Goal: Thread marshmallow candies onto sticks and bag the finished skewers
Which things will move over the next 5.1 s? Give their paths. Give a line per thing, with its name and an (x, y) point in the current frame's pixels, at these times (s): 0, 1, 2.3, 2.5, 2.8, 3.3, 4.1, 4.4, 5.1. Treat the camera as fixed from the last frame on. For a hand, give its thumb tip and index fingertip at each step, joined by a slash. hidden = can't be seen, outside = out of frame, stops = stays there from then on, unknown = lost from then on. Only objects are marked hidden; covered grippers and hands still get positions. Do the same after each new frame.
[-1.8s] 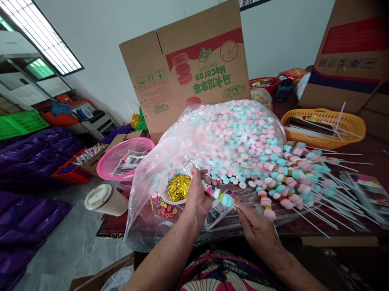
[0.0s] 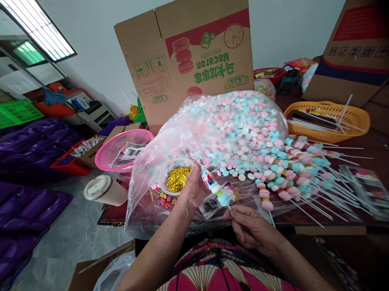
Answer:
marshmallow candy skewer: (216, 189) (213, 189) (209, 192) (209, 195) (209, 190) (211, 191) (208, 195) (210, 190) (209, 190)
clear printed candy wrapper: (204, 173) (200, 177) (198, 178) (196, 169) (198, 175) (195, 176) stops
left hand: (198, 161)/(207, 164) (199, 161)/(201, 163) (194, 163)/(202, 167) (202, 165)/(207, 175) (197, 165)/(204, 171) (184, 164)/(190, 167) (191, 162)/(198, 164) (186, 163)/(195, 171) (189, 166)/(198, 172)
right hand: (229, 209)/(225, 218) (231, 209)/(229, 217) (224, 209)/(223, 220) (223, 211)/(219, 219) (227, 209)/(220, 209) (232, 210)/(224, 204) (223, 213)/(218, 223) (226, 208)/(228, 222) (231, 208)/(221, 203)

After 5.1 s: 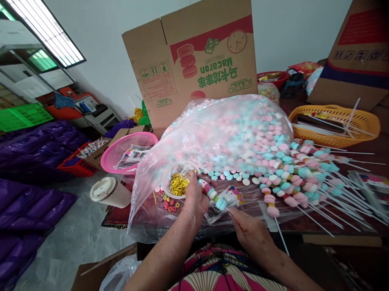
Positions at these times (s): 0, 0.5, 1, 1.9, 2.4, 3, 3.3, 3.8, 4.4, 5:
marshmallow candy skewer: (213, 195) (214, 193) (218, 193) (218, 194) (214, 194) (218, 198) (216, 193) (221, 185) stops
clear printed candy wrapper: (199, 181) (201, 178) (205, 183) (204, 182) (201, 177) (208, 178) (209, 183) (214, 175) stops
left hand: (193, 170)/(202, 176) (197, 167)/(207, 166) (200, 168)/(208, 180) (196, 166)/(209, 175) (201, 166)/(207, 166) (214, 177)/(221, 191) (204, 172)/(214, 172) (202, 172)/(210, 179) (220, 194)/(218, 187) (223, 204)/(227, 202)
right hand: (236, 214)/(225, 208) (229, 213)/(222, 221) (238, 212)/(228, 205) (235, 213)/(231, 219) (229, 215)/(224, 222) (224, 213)/(229, 229) (229, 216)/(225, 224) (230, 206)/(229, 217) (232, 207)/(230, 218) (230, 205)/(229, 219)

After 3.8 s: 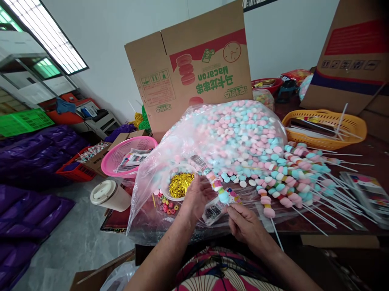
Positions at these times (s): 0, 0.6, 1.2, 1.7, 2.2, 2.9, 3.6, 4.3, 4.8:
marshmallow candy skewer: (218, 187) (218, 188) (216, 186) (206, 189) (203, 186) (198, 191) (200, 193) (205, 188) (205, 184)
clear printed candy wrapper: (210, 177) (211, 177) (210, 179) (198, 179) (199, 181) (193, 186) (192, 184) (200, 185) (201, 181)
left hand: (199, 175)/(207, 182) (216, 195)/(215, 189) (220, 206)/(224, 203) (205, 170)/(207, 172) (203, 185)/(207, 186) (194, 168)/(194, 175) (192, 177)/(204, 189) (212, 188)/(220, 197) (210, 193)/(208, 190)
right hand: (226, 207)/(225, 219) (228, 208)/(226, 219) (226, 207)/(226, 220) (223, 215)/(226, 232) (225, 211)/(224, 222) (222, 217)/(223, 232) (222, 214)/(225, 228) (223, 209)/(229, 226) (230, 215)/(224, 214)

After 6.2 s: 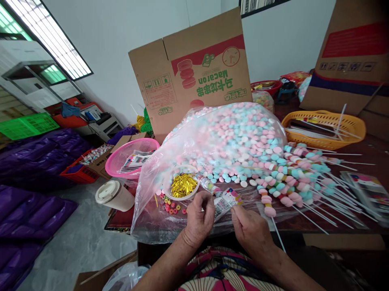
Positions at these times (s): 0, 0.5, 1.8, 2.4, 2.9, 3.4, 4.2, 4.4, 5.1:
marshmallow candy skewer: (210, 187) (208, 187) (216, 224) (208, 222) (200, 236) (184, 234) (160, 231) (165, 228) (192, 230)
clear printed candy wrapper: (207, 184) (203, 183) (216, 228) (207, 225) (197, 238) (183, 237) (160, 235) (165, 232) (192, 235)
gold twist tie: hidden hidden (218, 198) (212, 191) hidden hidden (154, 207) (160, 204) (194, 207)
left hand: (214, 201)/(213, 197) (208, 196)/(212, 186) (221, 201)/(226, 211) (216, 198)/(219, 208) (217, 227)/(217, 232) (184, 235)/(184, 239) (156, 209)/(160, 212) (162, 205)/(165, 209) (192, 212)/(197, 219)
right hand: (235, 210)/(233, 216) (229, 209)/(226, 214) (221, 196)/(223, 207) (222, 187)/(220, 192) (222, 221)/(218, 220) (186, 219)/(193, 228) (175, 183)/(177, 186) (175, 185)/(176, 187) (195, 210)/(186, 194)

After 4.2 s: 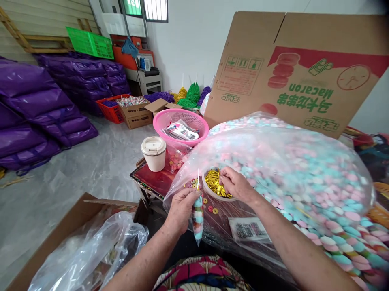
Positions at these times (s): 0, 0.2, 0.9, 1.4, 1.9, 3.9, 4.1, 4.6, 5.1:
marshmallow candy skewer: (198, 215) (205, 216) (232, 236) (244, 256) (241, 245) hidden hidden hidden hidden
clear printed candy wrapper: (198, 220) (205, 221) (231, 241) (242, 260) (239, 249) hidden hidden hidden hidden
gold twist tie: (198, 188) (206, 189) (239, 213) (253, 235) (251, 219) hidden hidden hidden hidden
clear printed candy wrapper: (249, 230) (249, 230) (249, 230) (249, 230) (249, 230) (249, 230) (249, 230) (261, 219) (261, 219)
left hand: (202, 191)/(201, 196) (210, 191)/(208, 196) (239, 219)/(240, 228) (258, 239)/(252, 239) (256, 220)/(244, 221) (265, 214)/(258, 215) (275, 214)/(276, 211) (284, 228)/(278, 230) (297, 235)/(283, 236)
right hand: (220, 175)/(219, 179) (226, 179)/(227, 181) (240, 217)/(232, 194) (252, 237)/(249, 246) (254, 222)/(255, 233) outside (329, 246)/(330, 230) (294, 235)/(291, 227) (303, 236)/(302, 236)

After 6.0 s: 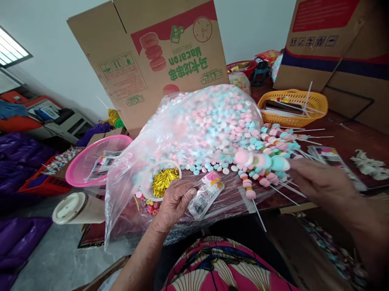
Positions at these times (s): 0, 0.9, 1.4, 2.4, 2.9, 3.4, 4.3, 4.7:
clear printed candy wrapper: (187, 192) (211, 196) (211, 195) (180, 180) (181, 183) (192, 185) (189, 180) (189, 193)
marshmallow candy skewer: (263, 162) (228, 199) (221, 197) (198, 190) (197, 190) (196, 191) (191, 183) (187, 194)
left hand: (194, 191)/(200, 189) (226, 211)/(214, 196) (218, 196)/(218, 189) (168, 163)/(182, 168) (168, 164)/(181, 170) (192, 169)/(197, 172) (179, 200)/(172, 181) (190, 204)/(190, 193)
right hand: (286, 170)/(272, 164) (251, 202)/(243, 207) (240, 203)/(242, 213) (217, 204)/(216, 211) (220, 202)/(213, 197) (206, 201)/(217, 214) (212, 194)/(221, 208) (202, 188)/(217, 198)

